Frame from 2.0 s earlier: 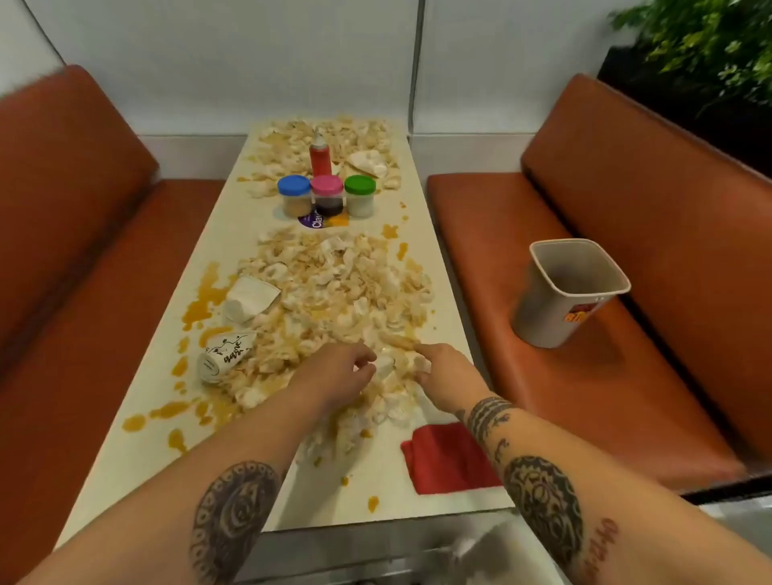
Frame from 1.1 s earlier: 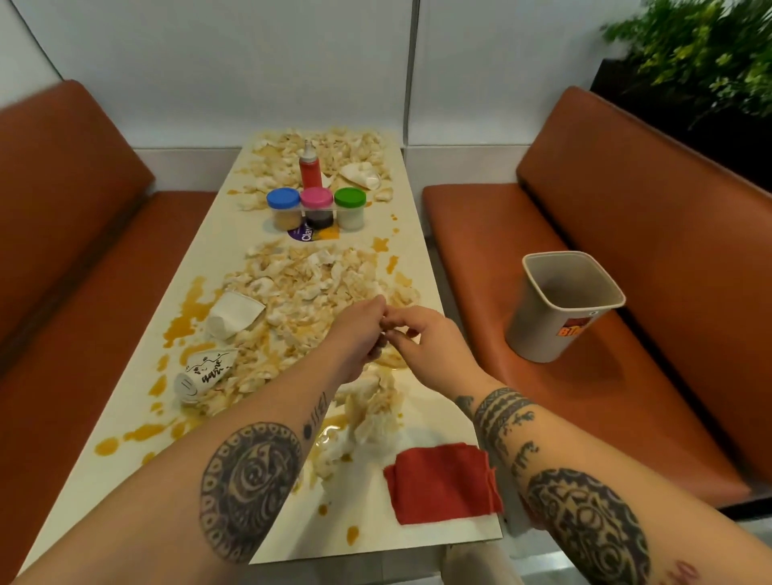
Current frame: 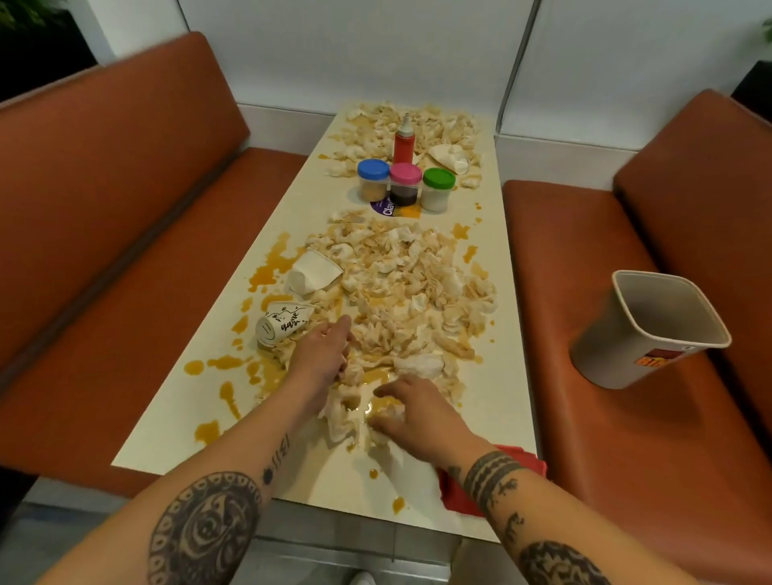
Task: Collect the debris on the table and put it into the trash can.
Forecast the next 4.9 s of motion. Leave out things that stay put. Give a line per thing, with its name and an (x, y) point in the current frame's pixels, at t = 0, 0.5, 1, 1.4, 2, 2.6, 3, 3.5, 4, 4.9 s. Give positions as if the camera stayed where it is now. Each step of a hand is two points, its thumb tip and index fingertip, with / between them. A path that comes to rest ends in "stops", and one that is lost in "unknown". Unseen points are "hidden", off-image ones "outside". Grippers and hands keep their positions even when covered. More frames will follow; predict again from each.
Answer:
handful of crumpled white tissue scraps: hidden hidden hidden hidden hidden (442, 366) (436, 346) (512, 318) (642, 301) (655, 320)
small wad of stained tissue scraps: hidden hidden hidden hidden (450, 382) (486, 371) (516, 364) (556, 331) (684, 324) (657, 336)
left hand: (346, 312)/(352, 338) (290, 326)/(298, 347) (271, 337)/(282, 362) (332, 309)/(337, 334) (424, 343)/(423, 349) (438, 359)/(432, 347) (434, 319)/(430, 339) (513, 300)/(510, 303) (647, 279)/(642, 271) (639, 317)/(617, 282)
right hand: (371, 417)/(376, 390) (369, 406)/(371, 398) (342, 415)/(346, 409) (410, 343)/(420, 371) (442, 385)/(453, 375) (496, 363)/(506, 363) (497, 348)/(508, 351) (533, 308)/(527, 302) (693, 311)/(699, 299) (663, 336)/(658, 346)

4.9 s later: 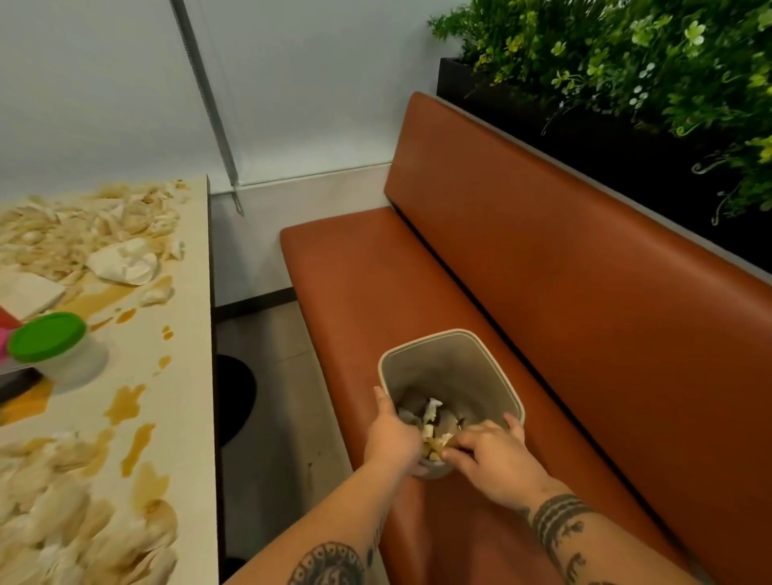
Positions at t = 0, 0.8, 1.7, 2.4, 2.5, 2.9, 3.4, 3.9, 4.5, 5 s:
left hand: (408, 428)/(372, 381) (276, 435)/(291, 413) outside outside outside outside outside outside unknown
right hand: (441, 447)/(446, 454) (319, 457)/(313, 445) outside outside outside outside outside outside outside outside

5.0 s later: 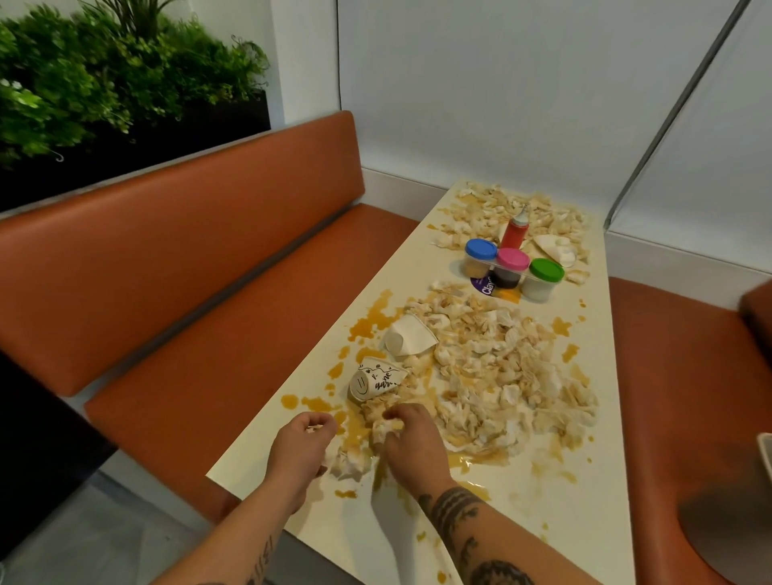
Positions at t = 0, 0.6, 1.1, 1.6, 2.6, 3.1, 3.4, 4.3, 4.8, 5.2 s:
handful of crumpled white tissue scraps: (346, 462) (357, 461) (475, 437) (610, 410) outside hidden hidden hidden hidden hidden
small wad of stained tissue scraps: (386, 431) (407, 422) (509, 409) (676, 444) outside hidden hidden hidden hidden hidden
left hand: (335, 417)/(334, 421) (354, 456)/(354, 444) (405, 414)/(399, 403) (621, 392)/(621, 388) outside (771, 415)/outside (631, 388)/(647, 390) (442, 425)/(456, 424) (492, 372)/(512, 391) (428, 372)/(440, 398)
right hand: (389, 434)/(384, 418) (401, 427)/(401, 414) (504, 402)/(502, 390) (694, 428)/(687, 413) outside outside (687, 426)/(678, 412) (492, 434)/(490, 440) (502, 396)/(493, 391) (489, 444)/(509, 441)

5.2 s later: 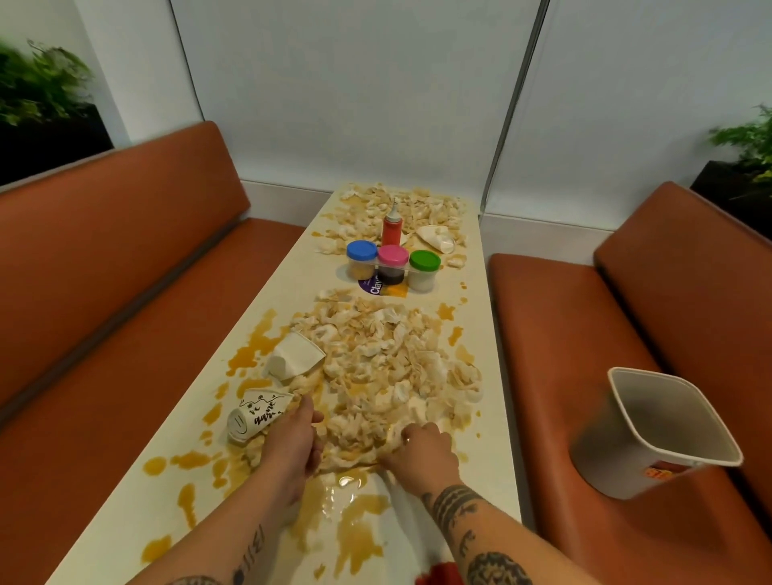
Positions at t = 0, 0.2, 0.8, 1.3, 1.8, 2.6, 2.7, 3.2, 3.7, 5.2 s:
bunch of sauce-soaked tissue scraps: hidden (384, 450) (428, 406) (451, 418) (495, 420) (476, 407) (459, 405) (443, 411) (426, 418) (716, 399)
handful of crumpled white tissue scraps: hidden hidden hidden hidden (439, 404) (406, 396) (382, 404) (306, 452) (368, 407) (692, 387)
left hand: (304, 395)/(322, 418) (298, 402)/(313, 425) (365, 401)/(373, 396) (441, 409)/(452, 420) (444, 388)/(437, 388) (393, 346)/(407, 363) (375, 360)/(377, 378) (300, 382)/(314, 397) (361, 379)/(372, 379) (686, 350)/(692, 363)
right hand: (380, 451)/(402, 440) (381, 458)/(387, 464) (453, 408)/(445, 393) (458, 405)/(441, 416) (502, 414)/(489, 405) (463, 400)/(464, 398) (442, 393)/(443, 400) (371, 439)/(381, 435) (438, 418)/(427, 405) (734, 378)/(724, 375)

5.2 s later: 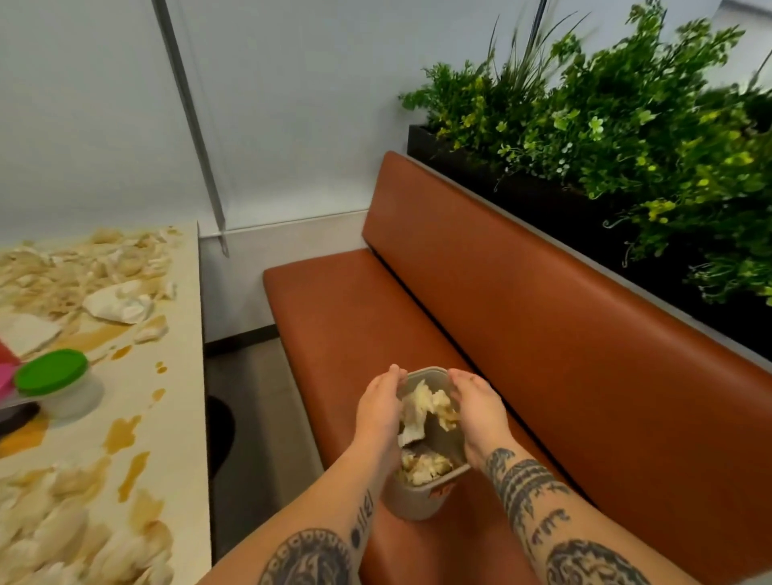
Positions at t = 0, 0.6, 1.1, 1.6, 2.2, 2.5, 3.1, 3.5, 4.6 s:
bunch of sauce-soaked tissue scraps: (443, 409) (413, 468) hidden hidden hidden hidden hidden hidden hidden
handful of crumpled white tissue scraps: (415, 413) (399, 466) hidden hidden hidden hidden hidden hidden hidden
left hand: (397, 369)/(410, 379) (369, 424)/(382, 421) outside outside outside outside outside outside outside
right hand: (450, 376)/(442, 375) (415, 422)/(408, 415) (236, 537)/(224, 528) outside outside outside outside outside outside

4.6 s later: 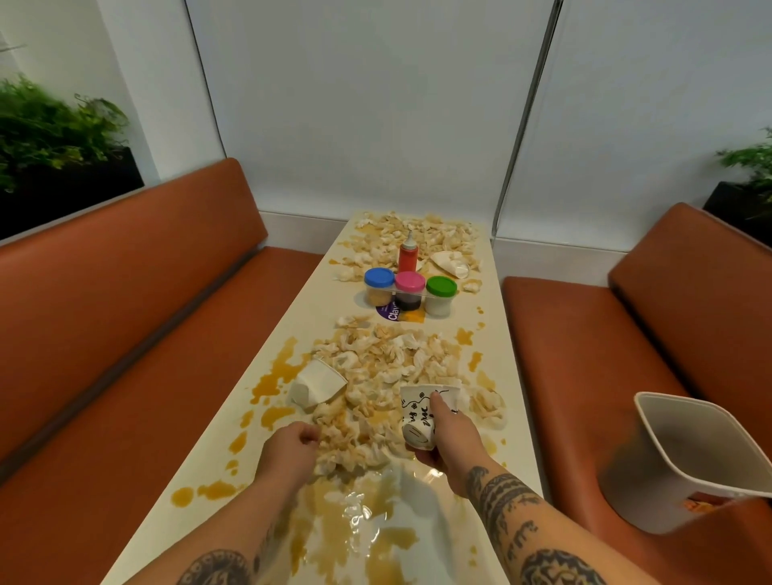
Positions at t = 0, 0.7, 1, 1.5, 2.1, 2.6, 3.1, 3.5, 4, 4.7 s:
white paper cup with black doodles: (427, 415) (434, 418) (436, 410) (398, 372) (352, 383) (389, 370) (426, 375) (497, 375) (617, 398) (669, 423)
large clump of yellow-stained tissue: hidden hidden hidden hidden (394, 433) (443, 389) (482, 367) (525, 373) (690, 417) (724, 448)
left hand: (313, 440)/(319, 437) (346, 430)/(337, 422) (374, 401)/(377, 404) (382, 368)/(384, 383) (341, 382)/(345, 393) (376, 368)/(380, 377) (414, 374)/(415, 388) (486, 370)/(487, 383) (601, 394)/(605, 406) (702, 405)/(687, 411)
right hand: (433, 395)/(417, 417) (440, 399)/(427, 415) (443, 391)/(429, 402) (434, 357)/(410, 378) (407, 445)/(412, 446) (460, 383)/(454, 380) (487, 344)/(495, 359) (534, 369)/(551, 376) (705, 411)/(703, 413) (759, 416)/(745, 424)

